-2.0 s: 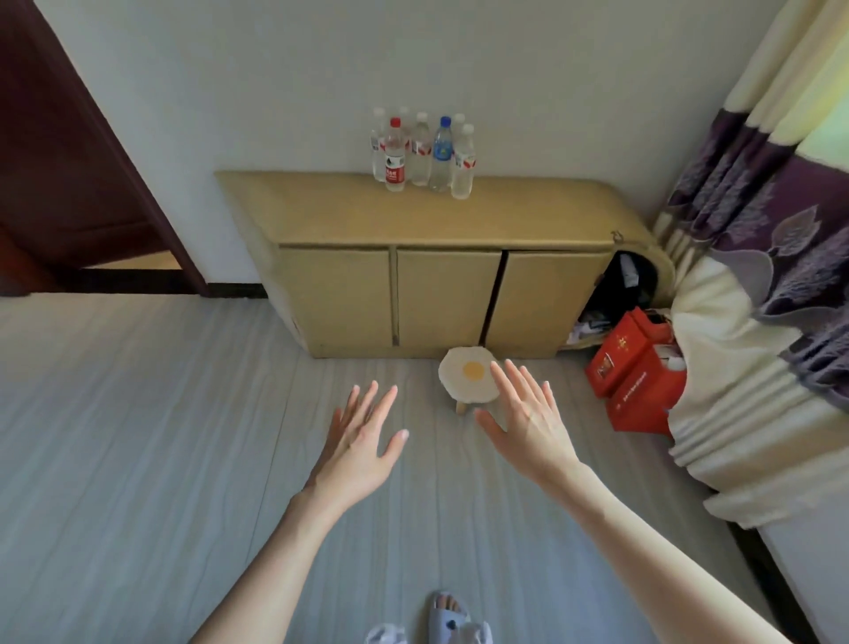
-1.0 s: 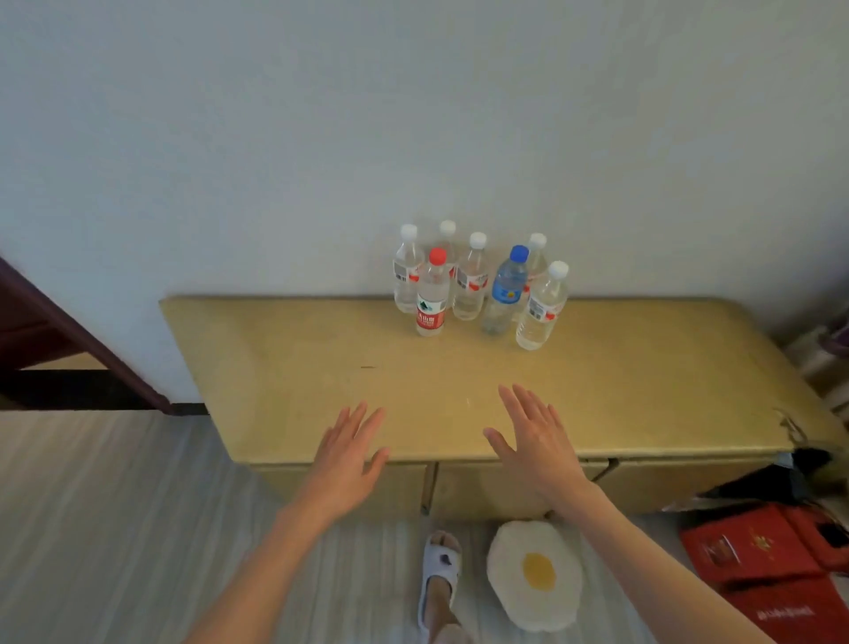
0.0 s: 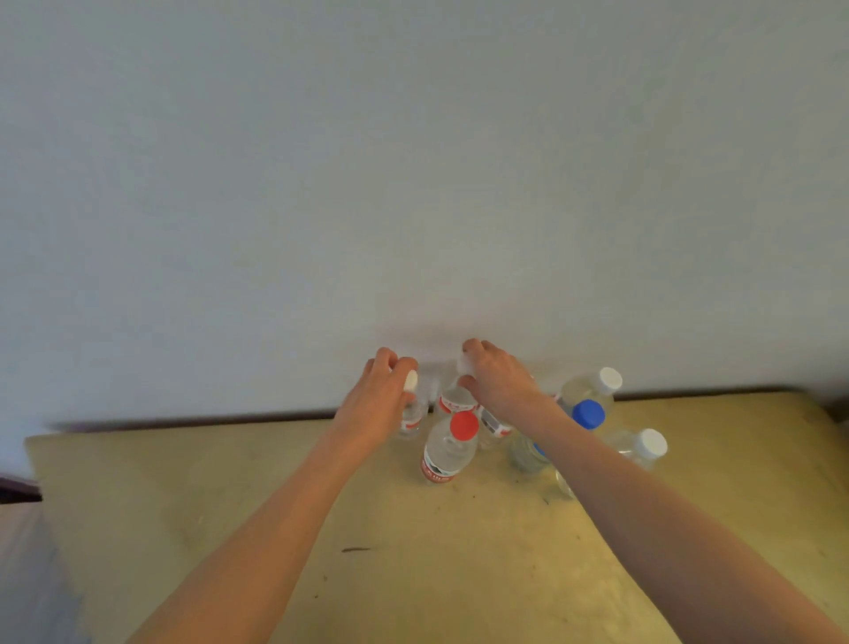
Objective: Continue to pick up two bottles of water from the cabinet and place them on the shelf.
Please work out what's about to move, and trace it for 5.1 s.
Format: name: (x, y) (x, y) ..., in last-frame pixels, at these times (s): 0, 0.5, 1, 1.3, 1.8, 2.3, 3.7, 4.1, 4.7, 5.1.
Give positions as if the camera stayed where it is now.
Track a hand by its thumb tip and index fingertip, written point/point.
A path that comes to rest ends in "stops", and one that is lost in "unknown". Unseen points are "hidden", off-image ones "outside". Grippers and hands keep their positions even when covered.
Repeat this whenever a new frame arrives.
white-capped water bottle with red and white label: (411, 409) (353, 397) (627, 524) outside hidden hidden hidden hidden hidden hidden
white-capped water bottle with red and white label: (456, 392) (444, 372) outside hidden hidden hidden hidden hidden hidden hidden
left hand: (411, 393)/(414, 363) (362, 334)/(373, 311) outside unknown
right hand: (464, 375)/(469, 351) (465, 333)/(480, 307) outside unknown

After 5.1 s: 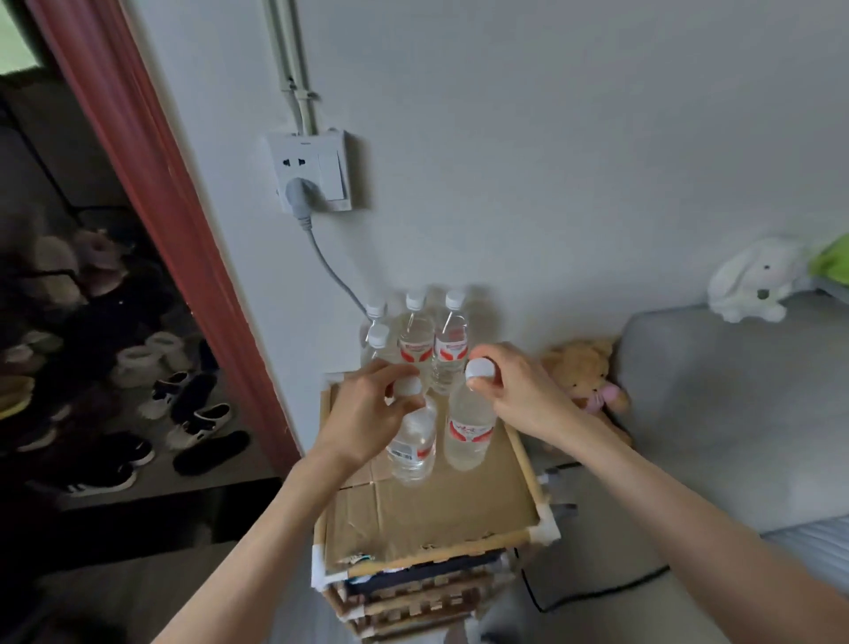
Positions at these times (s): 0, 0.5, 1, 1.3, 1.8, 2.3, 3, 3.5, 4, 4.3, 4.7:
white-capped water bottle with red and white label: (411, 436) (437, 372) (434, 367) (438, 372) (436, 368) (431, 363) (430, 363) (430, 360) (424, 370) stops
white-capped water bottle with red and white label: (471, 418) (469, 369) (467, 367) (471, 366) (471, 366) (472, 364) (464, 364) (461, 364) (461, 374) stops
left hand: (420, 397)/(418, 368) (441, 345)/(434, 325) (427, 335)/(441, 319) (446, 337)/(444, 314) (439, 337)/(436, 316) (428, 331)/(427, 311) (426, 333)/(431, 315) (431, 333)/(419, 305) (428, 400)/(370, 385) (420, 394)/(366, 399) (418, 395)/(364, 394)
right hand: (469, 375)/(467, 356) (467, 331)/(459, 317) (467, 331)/(459, 315) (474, 334)/(464, 312) (467, 337)/(465, 316) (463, 336)/(479, 324) (463, 330)/(454, 316) (465, 342)/(464, 310) (451, 402)/(471, 371) (452, 400)/(458, 381) (449, 400)/(458, 381)

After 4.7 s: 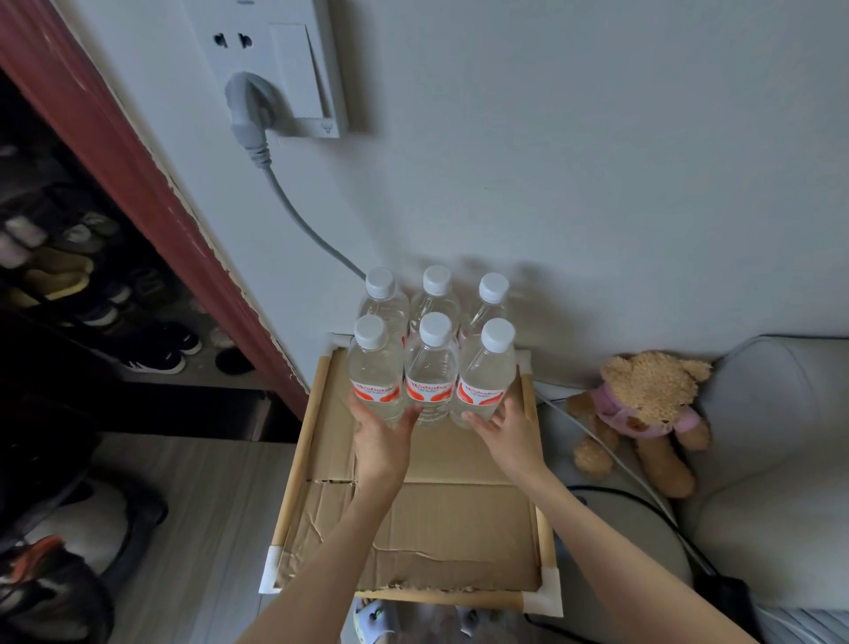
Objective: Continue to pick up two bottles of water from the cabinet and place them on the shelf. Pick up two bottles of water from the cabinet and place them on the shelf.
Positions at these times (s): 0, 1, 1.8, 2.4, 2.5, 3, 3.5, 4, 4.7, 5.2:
left hand: (420, 402)/(356, 383) outside unknown
right hand: (460, 414)/(479, 386) outside unknown

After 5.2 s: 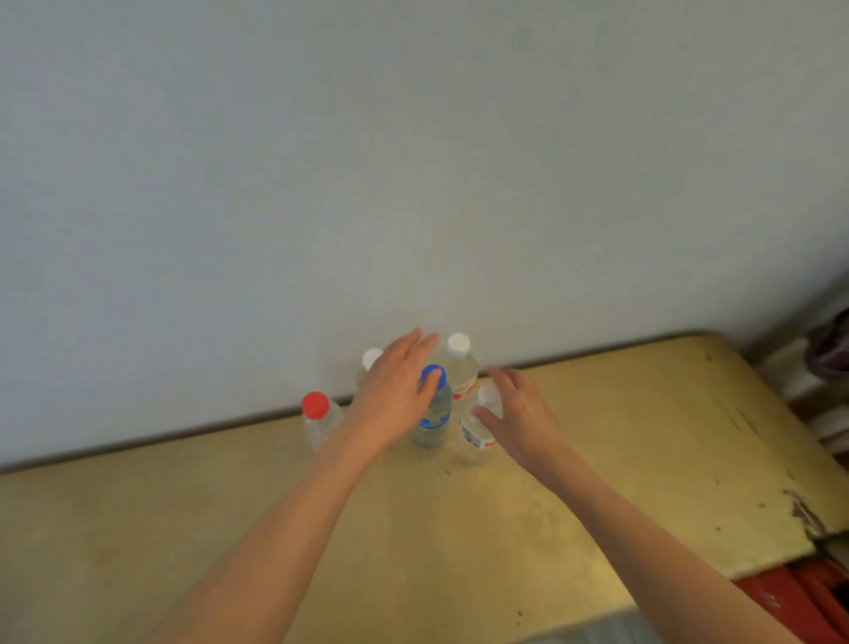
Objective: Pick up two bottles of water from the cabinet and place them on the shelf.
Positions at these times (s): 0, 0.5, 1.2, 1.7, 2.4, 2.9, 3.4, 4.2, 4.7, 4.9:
white-capped water bottle with red and white label: (459, 368) (469, 369) outside outside hidden hidden hidden hidden hidden hidden
white-capped water bottle with red and white label: (479, 425) (494, 427) outside outside hidden hidden hidden hidden hidden hidden
left hand: (434, 366)/(433, 326) (466, 356)/(477, 338) (564, 621)/(592, 603) outside unknown
right hand: (477, 407)/(490, 364) (508, 411)/(514, 387) outside unknown

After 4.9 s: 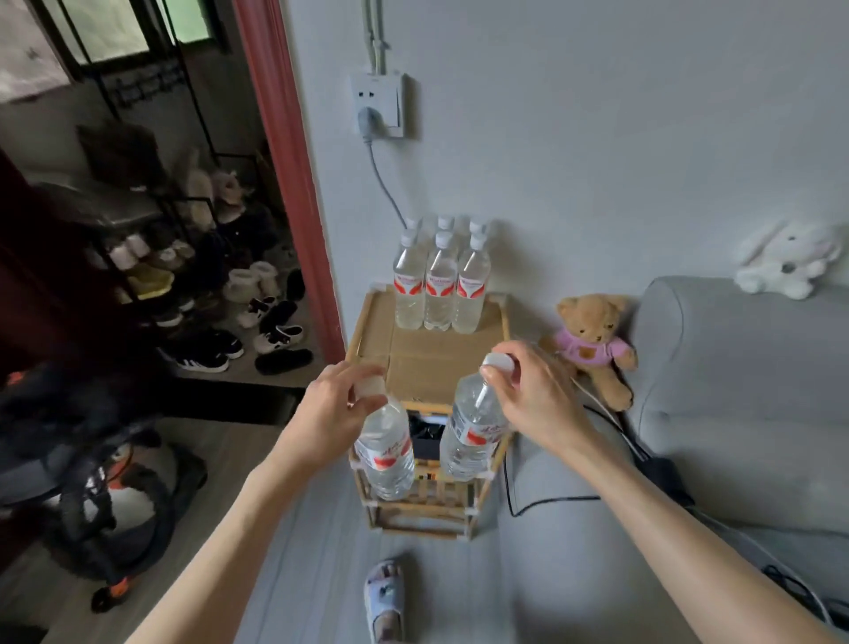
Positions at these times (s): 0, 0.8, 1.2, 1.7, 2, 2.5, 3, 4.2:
white-capped water bottle with red and white label: (383, 442) (399, 240) (407, 237) (408, 235) (410, 233) (408, 235) (407, 237) (406, 266)
white-capped water bottle with red and white label: (476, 420) (435, 266) (437, 262) (436, 262) (438, 259) (439, 263) (436, 265) (441, 288)
left hand: (383, 393)/(387, 367) (408, 261)/(409, 246) (400, 262)/(413, 245) (403, 268)/(410, 249) (410, 266)/(409, 248) (406, 268)/(403, 249) (412, 266)/(402, 252) (412, 324)/(399, 311)
right hand: (481, 363)/(489, 353) (439, 255)/(448, 252) (442, 262)/(439, 244) (437, 271)/(431, 251) (433, 272)/(442, 255) (441, 273)/(440, 255) (434, 270)/(445, 255) (433, 328)/(447, 315)

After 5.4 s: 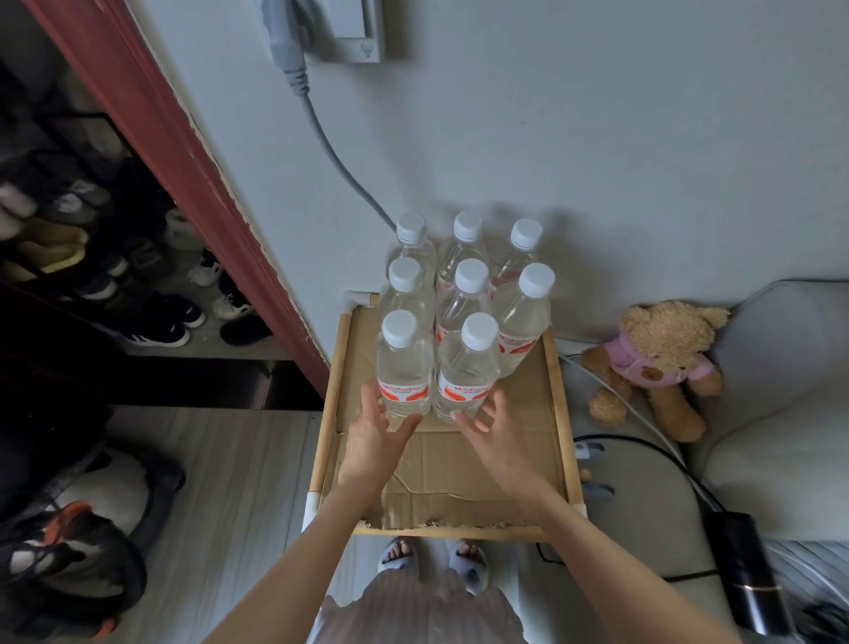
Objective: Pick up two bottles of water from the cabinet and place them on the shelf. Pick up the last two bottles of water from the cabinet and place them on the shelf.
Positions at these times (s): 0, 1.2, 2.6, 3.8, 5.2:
white-capped water bottle with red and white label: (403, 370) (397, 434) hidden hidden hidden
white-capped water bottle with red and white label: (468, 372) (462, 447) hidden hidden hidden
left hand: (423, 415)/(390, 381) outside unknown
right hand: (447, 411)/(473, 375) outside unknown

